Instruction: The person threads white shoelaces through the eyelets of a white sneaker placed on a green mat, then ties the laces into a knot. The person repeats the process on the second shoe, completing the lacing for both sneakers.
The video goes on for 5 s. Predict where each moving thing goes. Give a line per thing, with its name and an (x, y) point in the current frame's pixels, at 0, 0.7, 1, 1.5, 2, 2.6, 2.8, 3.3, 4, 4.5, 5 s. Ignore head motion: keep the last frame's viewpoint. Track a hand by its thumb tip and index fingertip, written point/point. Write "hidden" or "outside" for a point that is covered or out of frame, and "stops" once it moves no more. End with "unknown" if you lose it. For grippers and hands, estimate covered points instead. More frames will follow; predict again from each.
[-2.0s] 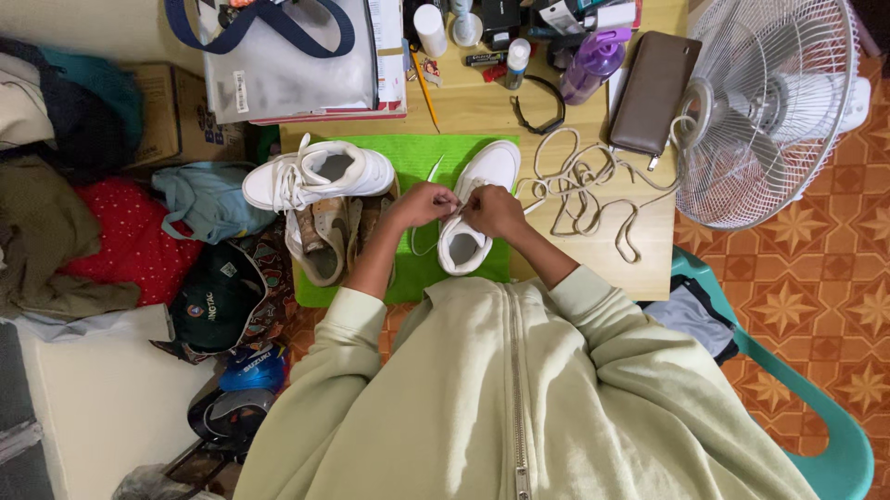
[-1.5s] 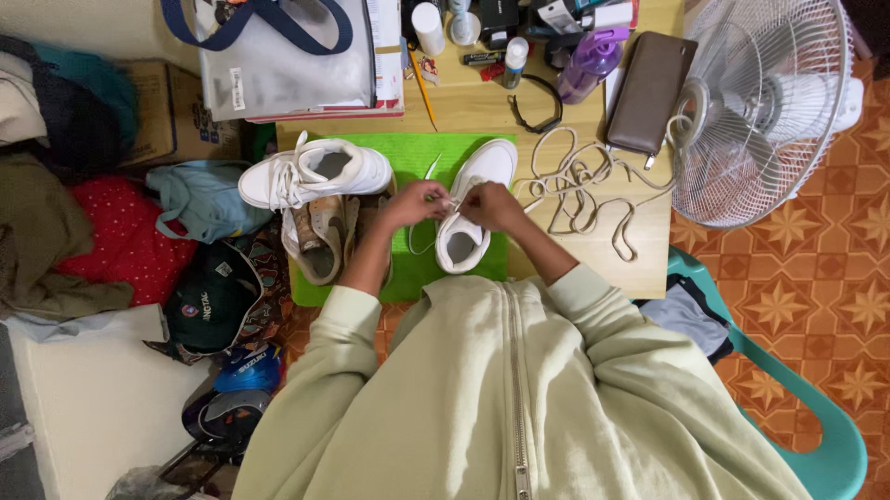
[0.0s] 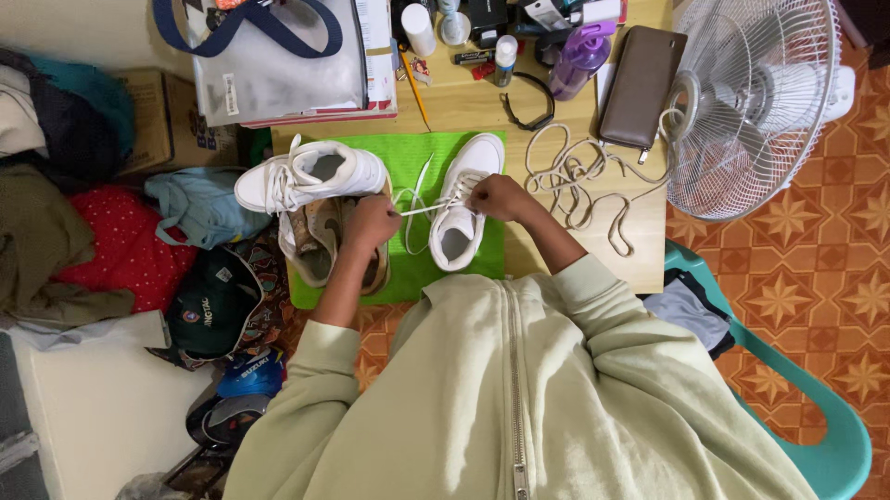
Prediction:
white sneaker: (466, 201) (467, 202) (468, 205) (477, 202) (480, 201) (480, 206) (483, 207) (480, 209) stops
white shoelace: (445, 204) (450, 203) (457, 202) (465, 199) (466, 199) (449, 206) (447, 208) (450, 213) (484, 176) (484, 164) (479, 192)
left hand: (396, 219)/(390, 217) (429, 210)/(423, 210) (449, 209)/(448, 199) (457, 206)/(458, 202) (463, 197)/(461, 201) (443, 205)/(432, 207) (424, 211)/(415, 205) (442, 219)/(434, 213) (497, 168)/(506, 155) (462, 172)/(465, 165) (477, 195)/(484, 190)
right hand: (471, 205)/(476, 208) (470, 205)/(475, 205) (472, 205)/(479, 205) (472, 207)/(473, 199) (475, 204)/(484, 198) (459, 203)/(465, 196) (462, 202)/(463, 196) (449, 210)/(449, 199) (513, 98)/(508, 82) (620, 108)/(633, 107) (548, 172)/(542, 147)

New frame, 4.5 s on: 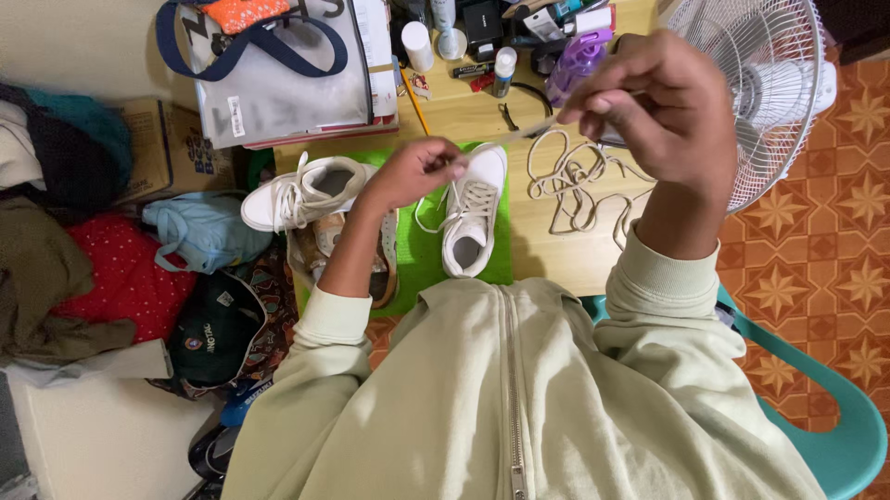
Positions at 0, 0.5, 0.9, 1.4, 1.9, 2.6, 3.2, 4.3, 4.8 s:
white shoelace: (476, 160) (473, 191) (451, 170) (458, 193) (458, 197) (478, 200) (481, 201) (477, 191) (477, 190)
left hand: (456, 174)/(458, 167) (471, 193)/(477, 189) (424, 163)/(425, 159) (458, 183)/(463, 180) (432, 193)/(436, 180) (474, 201)/(474, 198) (474, 218)/(475, 216) stops
right hand: (599, 88)/(611, 86) (537, 159)/(529, 136) (524, 161)/(521, 144) (462, 185)/(458, 183) (497, 196)/(490, 198) (492, 198)/(491, 191) (491, 220)/(491, 227) (496, 213)/(491, 218) (496, 222)/(493, 222)

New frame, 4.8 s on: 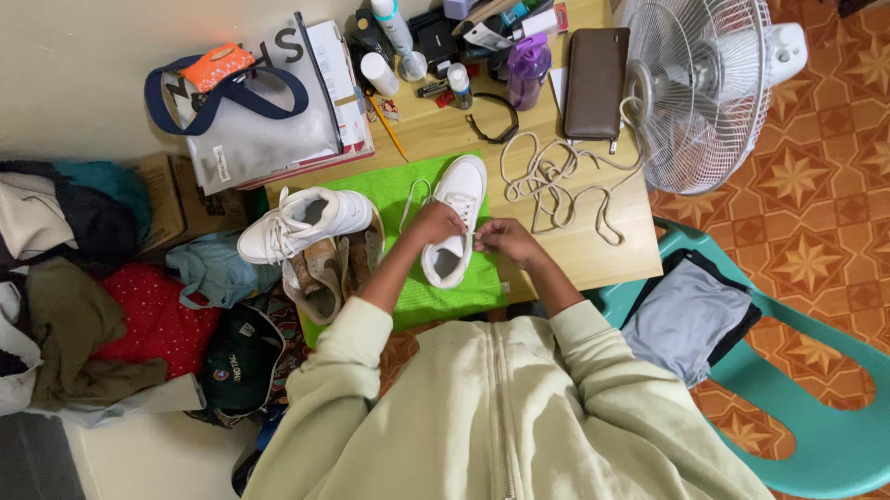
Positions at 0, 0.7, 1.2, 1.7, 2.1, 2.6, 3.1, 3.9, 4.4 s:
white shoelace: (460, 208) (467, 228) (459, 226) (460, 222) (458, 222) (461, 220) (466, 219) (457, 221) (455, 220)
left hand: (463, 233)/(462, 229) (442, 214)/(444, 198) (451, 248)/(425, 220) (455, 245)/(430, 222) (453, 245)/(429, 224) (453, 230)/(455, 221) (462, 235)/(461, 233) (442, 232)/(433, 229) (439, 225)/(437, 222)
right hand: (483, 239)/(480, 238) (576, 278)/(579, 281) (488, 251)/(488, 248) (493, 243)/(497, 232) (481, 240)/(483, 245) (476, 236)/(475, 236) stops

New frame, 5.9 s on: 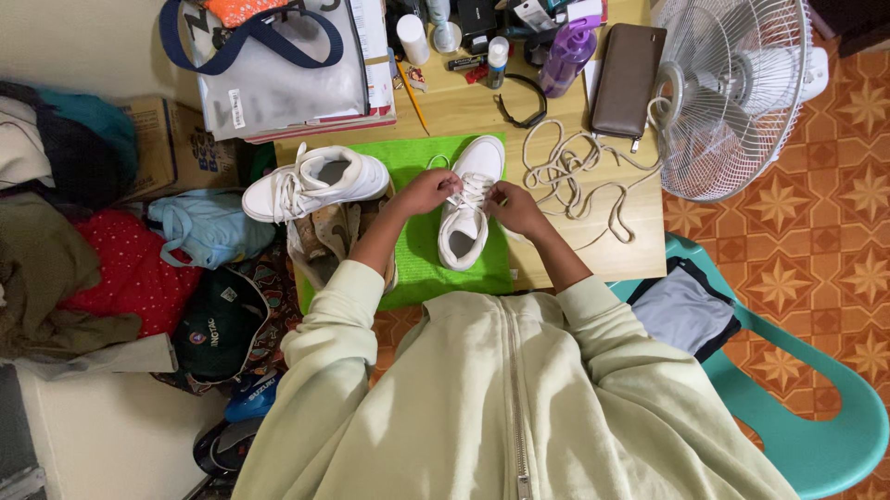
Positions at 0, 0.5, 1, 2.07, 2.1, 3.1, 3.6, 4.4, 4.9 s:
white sneaker: (470, 201) (469, 203) (472, 201) (471, 202) (471, 202) (472, 201) (468, 191) (467, 178) (464, 195)
left hand: (459, 191)/(460, 187) (454, 201)/(457, 196) (458, 198)/(461, 196) (459, 202)/(452, 197) (459, 205)/(451, 199) (465, 203)/(446, 212) (461, 202)/(453, 205) (465, 210)/(449, 203) (460, 219)/(447, 210)
right hand: (485, 202)/(489, 202) (468, 207)/(471, 201) (470, 199)/(474, 199) (491, 202)/(497, 203) (492, 206)/(499, 208) (477, 233)/(493, 214) (490, 238)/(496, 203) (500, 229)/(503, 199) (471, 235)/(469, 211)

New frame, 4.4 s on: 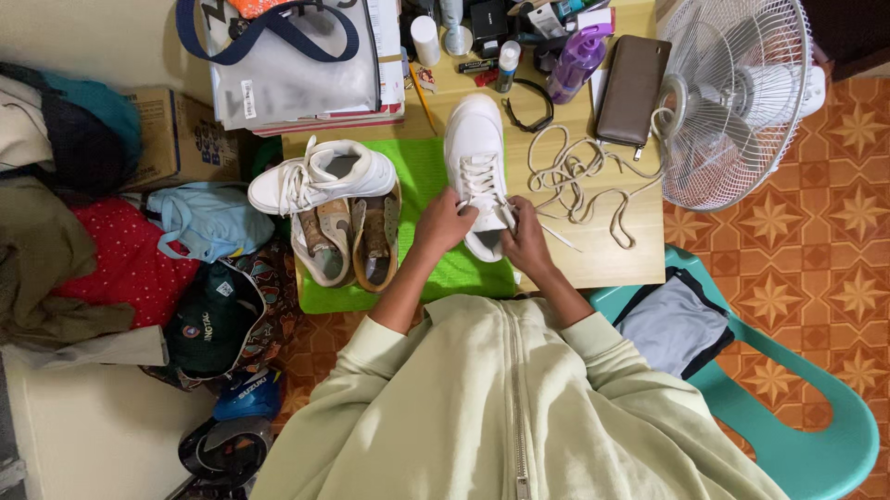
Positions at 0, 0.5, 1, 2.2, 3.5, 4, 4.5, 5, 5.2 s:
white sneaker: (478, 176) (474, 193) (472, 199) stops
white shoelace: (480, 182) (480, 182) (480, 182) (480, 182) (471, 201) (487, 198) (478, 189) stops
left hand: (474, 208)/(458, 200) (467, 218)/(454, 209) (463, 227)/(450, 211) (470, 229)/(444, 196) (537, 260)/(551, 234) (478, 205)/(477, 194) (483, 201)/(478, 189) (471, 189)/(472, 191) (472, 190)/(471, 194)
right hand: (507, 229)/(512, 199) (479, 233)/(479, 209) (485, 232)/(488, 227) (494, 231)/(505, 212) (461, 159)/(450, 139) (505, 210)/(503, 206) (487, 173)/(487, 176) (482, 194)/(484, 186) (476, 199)/(477, 192)

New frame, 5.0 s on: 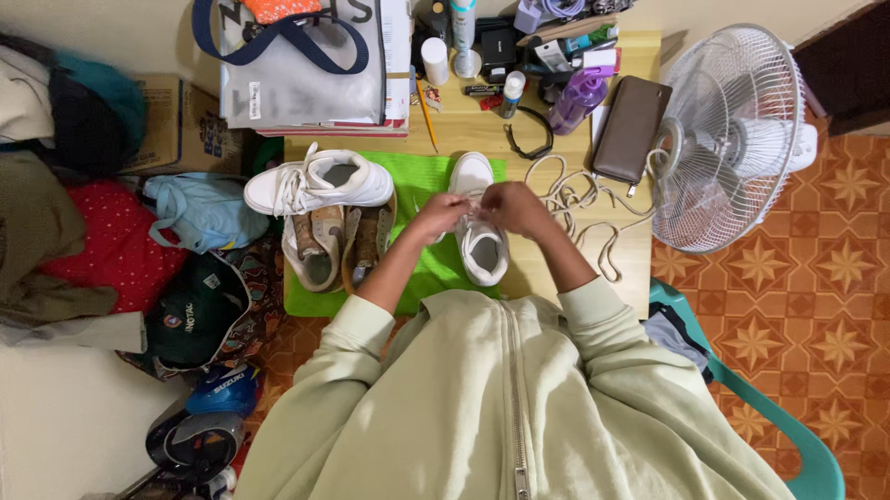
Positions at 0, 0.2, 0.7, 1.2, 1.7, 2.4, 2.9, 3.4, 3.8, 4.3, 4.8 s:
white shoelace: (473, 207) (476, 205) (481, 214) (478, 210) (443, 201) (474, 201) (466, 210) (473, 198) stops
left hand: (473, 205)/(474, 208) (474, 207)/(472, 210) (451, 221)/(447, 220) (462, 214)/(449, 231) (429, 203)/(439, 198) (453, 201)/(451, 202) (469, 211)/(478, 206) (476, 212)/(482, 204) (475, 203)/(475, 193) (470, 203)/(474, 211) (473, 207)/(477, 207)
right hand: (486, 210)/(487, 203) (479, 214)/(481, 208) (579, 197)/(577, 193) (501, 205)/(511, 225) (453, 193)/(450, 190) (492, 203)/(487, 201) (474, 214)/(471, 215) (480, 189)/(476, 188) (483, 192)/(484, 196) (488, 210)/(485, 196) (487, 211)/(484, 194)

